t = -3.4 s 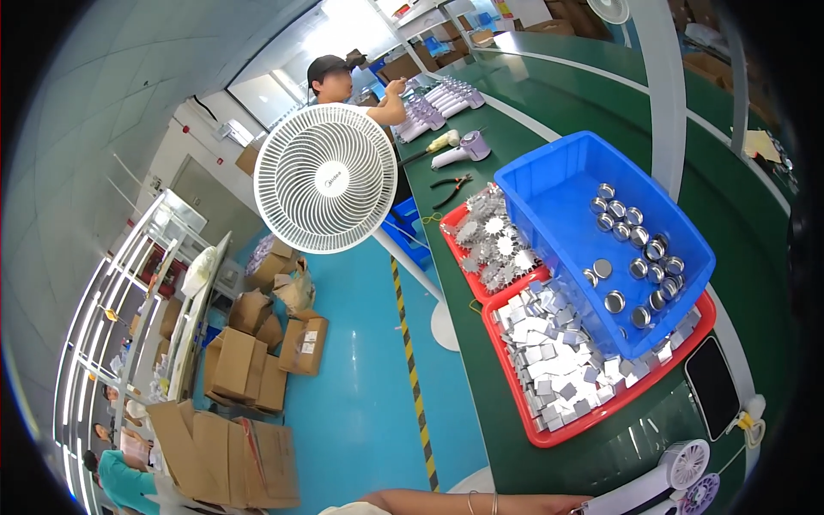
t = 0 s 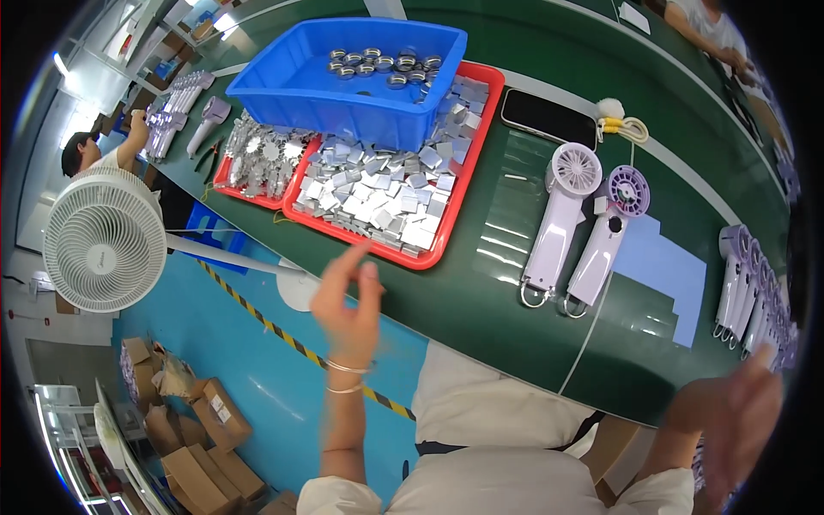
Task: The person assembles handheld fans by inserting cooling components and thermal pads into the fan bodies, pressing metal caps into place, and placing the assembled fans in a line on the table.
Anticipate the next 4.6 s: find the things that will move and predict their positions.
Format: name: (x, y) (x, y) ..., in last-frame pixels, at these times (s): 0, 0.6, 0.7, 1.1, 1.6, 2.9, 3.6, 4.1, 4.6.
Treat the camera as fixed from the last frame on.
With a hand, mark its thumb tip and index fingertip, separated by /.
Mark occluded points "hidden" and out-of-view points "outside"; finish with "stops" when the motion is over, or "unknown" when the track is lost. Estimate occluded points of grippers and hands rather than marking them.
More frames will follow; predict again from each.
lilac handheld fan: (560, 216) (555, 215) (548, 222) (521, 216) (547, 235) (540, 233) stops
lilac handheld fan: (608, 234) (589, 239) (587, 245) (587, 243) (585, 252) stops
round finned metal heat sink: hidden hidden hidden hidden hidden hidden hidden (244, 179) (315, 194)
left hand: (370, 266)/(366, 244) (541, 303)/(565, 256) (537, 306)/(556, 261) (491, 252)/(485, 212) (526, 272)/(519, 239) (252, 160)/(246, 161) (229, 168)/(230, 169) (237, 179)/(235, 179) (256, 178)/(250, 177)

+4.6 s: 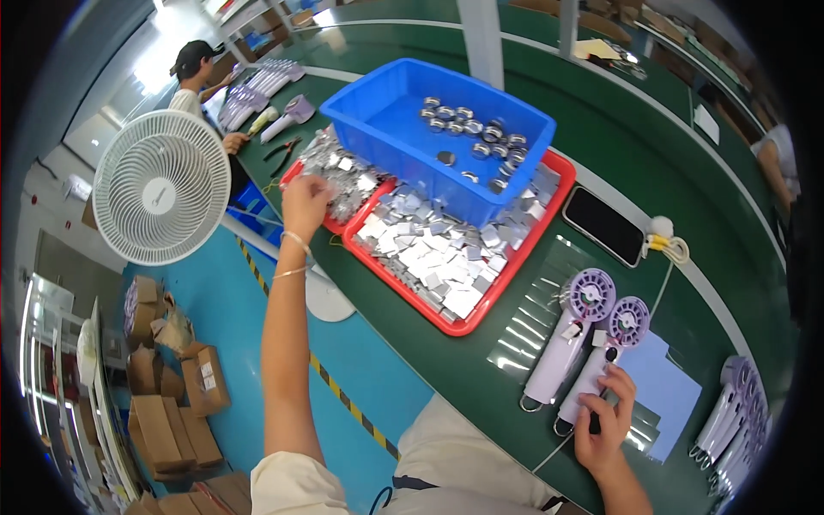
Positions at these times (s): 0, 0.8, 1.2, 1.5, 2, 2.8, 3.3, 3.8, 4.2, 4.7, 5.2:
round finned metal heat sink: (383, 231) (600, 384) (687, 341) (657, 313) (653, 310) (634, 318) stops
round finned metal heat sink: hidden (578, 366) (525, 343) hidden hidden hidden hidden hidden hidden hidden (580, 361)
left hand: (329, 189)/(323, 185) (585, 371)/(587, 362) (553, 350)/(549, 327) (565, 407)/(578, 403) (571, 413)/(573, 409) (572, 414)/(575, 409) (574, 415)/(578, 410) (574, 414)/(583, 406) (576, 413)/(583, 405) (571, 408)/(588, 400) (580, 392)/(600, 303)
right hand: (585, 410)/(585, 401) (617, 405)/(625, 391) (686, 347)/(692, 321) (662, 319)/(666, 295) (655, 326)/(657, 294) (642, 332)/(644, 306) (635, 334)/(639, 313) (630, 335)/(632, 317) (627, 336)/(630, 321) (649, 354)/(665, 333) (586, 371)/(590, 370)

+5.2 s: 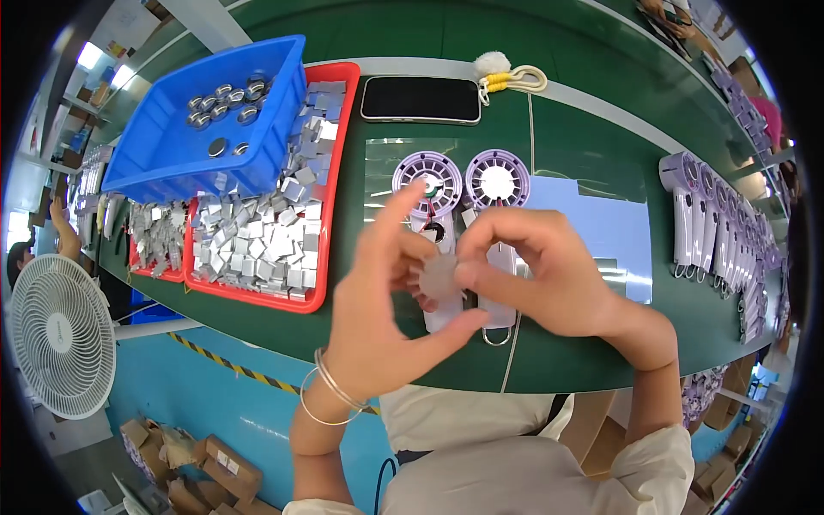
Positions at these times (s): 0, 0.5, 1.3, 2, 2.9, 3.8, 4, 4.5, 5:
round finned metal heat sink: (439, 277) (453, 251) (426, 189) (427, 190) (425, 199) stops
left hand: (469, 308)/(420, 194) (431, 243)/(421, 210) (443, 254)/(439, 222) (445, 255)/(441, 224) (469, 334)/(490, 299) (499, 333)/(515, 305) (512, 328)/(521, 304) (511, 329)/(517, 309) (497, 335)/(510, 313)
right hand: (461, 280)/(466, 276) (464, 256)/(418, 182) (460, 190)/(441, 167) (456, 212)/(438, 175) (530, 347)/(535, 287) (459, 133)/(466, 115) (516, 98)/(514, 79) (614, 208)/(620, 183) (595, 207)/(597, 178)

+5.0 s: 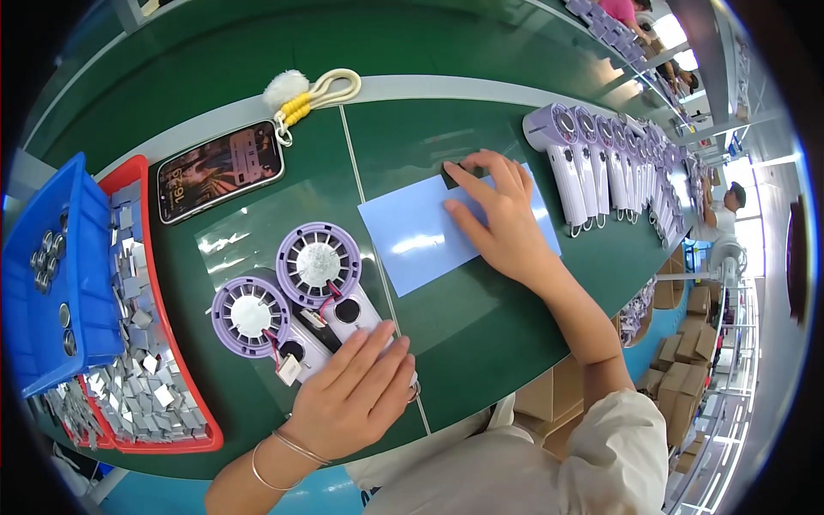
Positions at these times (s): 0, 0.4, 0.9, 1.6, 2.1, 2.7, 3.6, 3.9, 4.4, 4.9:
blue square thermal pad: hidden hidden hidden (343, 259) (322, 271) (323, 265) stops
right hand: (459, 203)/(454, 171) (452, 195)/(446, 178) (452, 177)/(455, 170) (361, 252)/(350, 227) (341, 266)/(335, 244) (342, 257)/(335, 233) (344, 257)/(337, 229) (344, 255)/(337, 237) (339, 247)/(318, 236) (386, 201)/(376, 163)

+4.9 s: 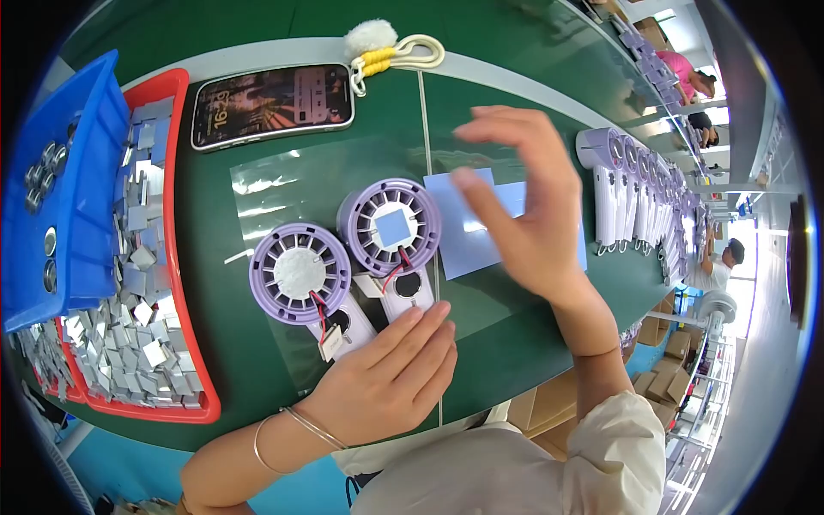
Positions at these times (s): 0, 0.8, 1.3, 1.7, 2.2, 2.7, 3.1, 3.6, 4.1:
blue square thermal pad: hidden hidden (500, 171) (505, 174) (339, 276) (303, 280) stops
right hand: (466, 178)/(471, 137) (491, 171)/(497, 161) (495, 171)/(497, 163) (496, 175)/(504, 156) (376, 266)/(347, 206) (337, 264)/(309, 229) (336, 256)/(314, 229) stops

